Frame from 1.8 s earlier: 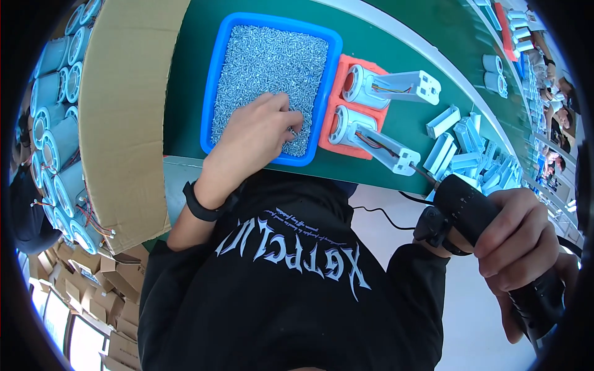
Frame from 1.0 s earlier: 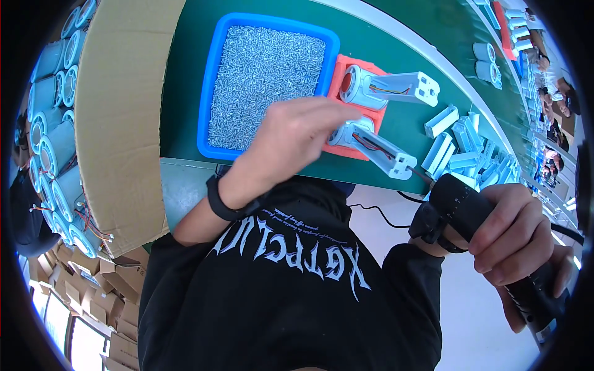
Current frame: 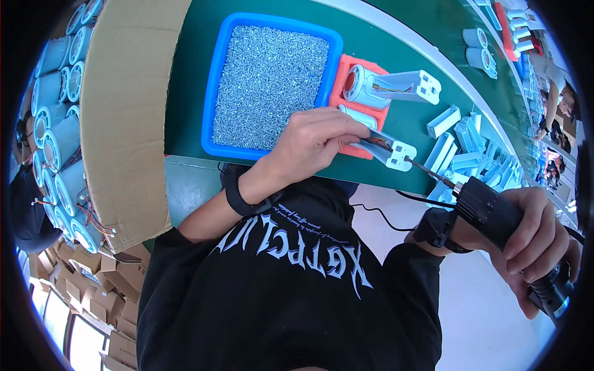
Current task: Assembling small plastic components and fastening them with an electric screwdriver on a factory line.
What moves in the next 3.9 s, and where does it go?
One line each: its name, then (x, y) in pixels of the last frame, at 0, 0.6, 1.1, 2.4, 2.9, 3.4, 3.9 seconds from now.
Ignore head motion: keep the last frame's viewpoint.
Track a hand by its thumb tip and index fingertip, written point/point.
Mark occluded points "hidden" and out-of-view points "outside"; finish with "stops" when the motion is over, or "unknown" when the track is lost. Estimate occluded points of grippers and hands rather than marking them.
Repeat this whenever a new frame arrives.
black electric screwdriver: (512, 239) (510, 241) (498, 237) (517, 233) (497, 236) (487, 248) (504, 247)
light blue fan body with handle: (373, 141) (371, 139) (369, 135) (373, 139) (366, 140) (366, 140) (385, 146)
left hand: (353, 137)/(362, 132) (347, 134)/(360, 127) (299, 126)/(299, 121) (350, 132)/(363, 126) (302, 125)/(303, 119) (304, 117)/(303, 112) (358, 134)/(356, 132)
right hand: (522, 315)/(561, 283) (515, 324)/(532, 287) (490, 314)/(513, 281) (528, 309)/(559, 271) (499, 303)/(509, 282) (493, 316)/(528, 303) (516, 312)/(546, 309)

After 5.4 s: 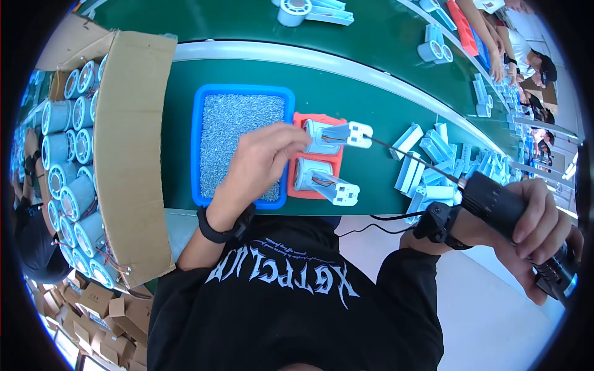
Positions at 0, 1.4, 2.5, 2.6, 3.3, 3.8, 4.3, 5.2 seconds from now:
black electric screwdriver: (518, 227) (495, 199) (468, 187) (470, 187) (499, 192) (495, 200) (464, 200) (450, 177)
light blue fan body with handle: (333, 135) (345, 147) (347, 146) (348, 146) (343, 143) (341, 146) (333, 139) (333, 139)
left hand: (302, 154)/(305, 147) (325, 141)/(335, 135) (324, 136)/(329, 131) (323, 135)/(328, 131) (321, 144)/(331, 138) (324, 147)/(336, 144) (271, 159)/(273, 155) (296, 129)/(294, 127)
right hand: (534, 308)/(566, 263) (536, 266)/(565, 209) (501, 271)/(539, 183) (502, 264)/(544, 179) (540, 258)/(554, 198) (531, 267)/(553, 205) (497, 300)/(530, 235) (485, 277)/(531, 174)

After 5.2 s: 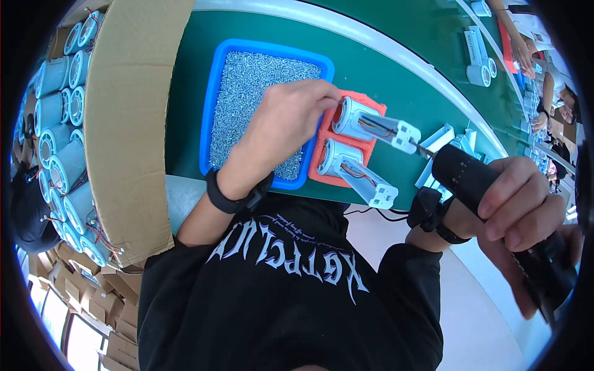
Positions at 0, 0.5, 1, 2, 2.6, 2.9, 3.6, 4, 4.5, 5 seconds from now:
black electric screwdriver: (503, 215) (520, 216) (523, 218) (523, 226) (513, 231) (504, 230) (500, 235) (537, 273) (380, 147) (385, 150)
light blue fan body with handle: (354, 171) (354, 171) (354, 171) (354, 171) (354, 171) (354, 171) (354, 171) (354, 171) (349, 146) (446, 9)
light blue fan body with handle: (371, 124) (377, 126) (376, 127) (370, 130) (373, 131) (370, 133) (368, 136) (368, 125) (349, 102) outside
left hand: (331, 106)/(329, 103) (354, 124)/(362, 115) (363, 131)/(366, 118) (364, 130)/(366, 122) (351, 127)/(360, 103) (351, 140)/(367, 119) (348, 139)/(364, 120) (357, 142)/(362, 115) (354, 157)/(351, 115) (453, 13)/(452, 9)
right hand: (501, 316)/(571, 250) (527, 304)/(564, 255) (539, 296)/(568, 252) unknown

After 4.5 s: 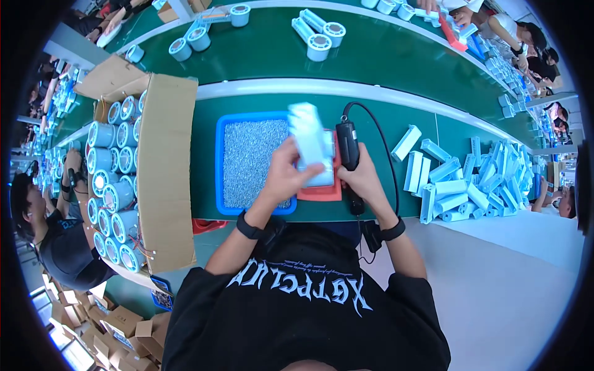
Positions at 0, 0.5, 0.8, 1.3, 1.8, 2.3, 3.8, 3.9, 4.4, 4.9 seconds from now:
black electric screwdriver: (350, 162) (349, 167) (350, 166) (362, 160) stops
light blue fan body with handle: (317, 165) (376, 32) (354, 32) (342, 23) (342, 23) (342, 23) hidden hidden hidden hidden
light blue fan body with handle: (308, 134) (369, 15) (355, 20) (345, 12) (345, 12) (345, 12) hidden hidden hidden hidden
light blue cylindrical fan head with wires: (102, 160) (102, 160) (102, 160) (102, 160) (102, 160) (101, 155) (326, 179) stops
light blue cylindrical fan head with wires: (102, 134) (102, 134) (102, 134) (102, 134) (102, 134) (104, 114) (326, 143) stops
left hand: (324, 172)/(315, 144) (382, 32)/(381, 29) (377, 31)/(377, 24) (277, 271)/(278, 238) (51, 198)/(50, 205) (106, 151)/(94, 136) (318, 200)/(328, 172) (309, 203)/(323, 173) (322, 197)/(324, 170) (323, 198)/(332, 172)
right hand: (338, 168)/(347, 151) (341, 173)/(350, 144) (339, 174)/(348, 145) (376, 140)/(377, 114) (117, 142)/(97, 129) (116, 116)/(94, 115) (331, 156)/(327, 132) (331, 157)/(326, 133) (361, 144)/(362, 117) (417, 147)/(410, 137)

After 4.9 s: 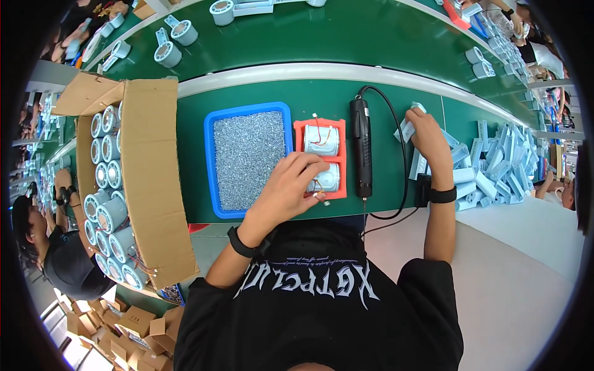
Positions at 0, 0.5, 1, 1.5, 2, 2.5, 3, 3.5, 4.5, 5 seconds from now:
light blue plastic handle shell: (409, 122) (416, 117) (371, 133) (357, 140) (328, 146) (318, 134) (336, 142) (328, 142) stops
light blue plastic handle shell: (449, 139) (449, 139) (449, 139) (449, 139) (449, 139) (449, 139) (449, 139) (438, 128) (364, 190) (355, 201)
left hand: (320, 194)/(328, 168) (322, 150)/(321, 130) (330, 145)/(333, 136) (331, 149)/(333, 143) (318, 152)/(317, 122) (317, 148)/(317, 124) (324, 151)/(320, 126) (313, 153)/(307, 124) (328, 178)/(335, 170) (326, 186)/(340, 171)
right hand: (417, 131)/(410, 121) (402, 128)/(402, 103) (358, 144)/(369, 109) (351, 158)/(356, 125) (329, 153)/(321, 131) (330, 148)/(326, 129) (330, 152)/(328, 130) (446, 132)/(445, 119) (367, 210)/(383, 168) (346, 213)/(358, 181)

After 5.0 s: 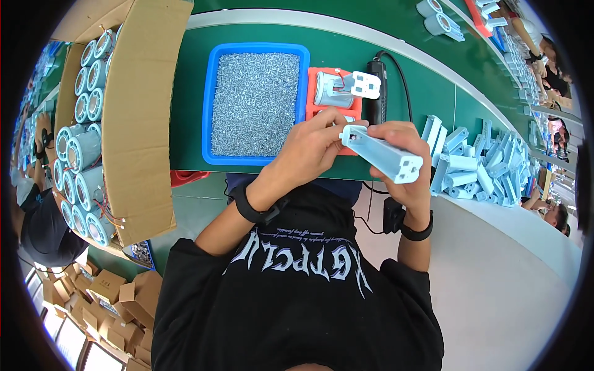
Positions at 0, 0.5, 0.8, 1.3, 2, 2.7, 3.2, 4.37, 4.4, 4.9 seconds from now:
black electric screwdriver: (377, 107) (377, 107) (377, 107) (377, 107) (449, 124) (540, 230) (522, 194) (479, 186) stops
light blue plastic handle shell: (381, 154) (355, 138) (342, 135) (353, 138) (359, 141) (361, 141) (370, 145) stops
left hand: (336, 142)/(355, 127) (325, 146)/(334, 111) (330, 144)/(333, 114) (331, 143)/(334, 114) (279, 131)/(279, 123) (330, 133)/(336, 128) (345, 137)/(350, 131) (282, 134)/(285, 125) (282, 135)/(285, 127) (280, 124)/(286, 118)
right hand: (363, 170)/(387, 133) (349, 144)/(345, 123) (352, 142)/(343, 122) (350, 143)/(343, 122) (446, 120)/(439, 92) unknown

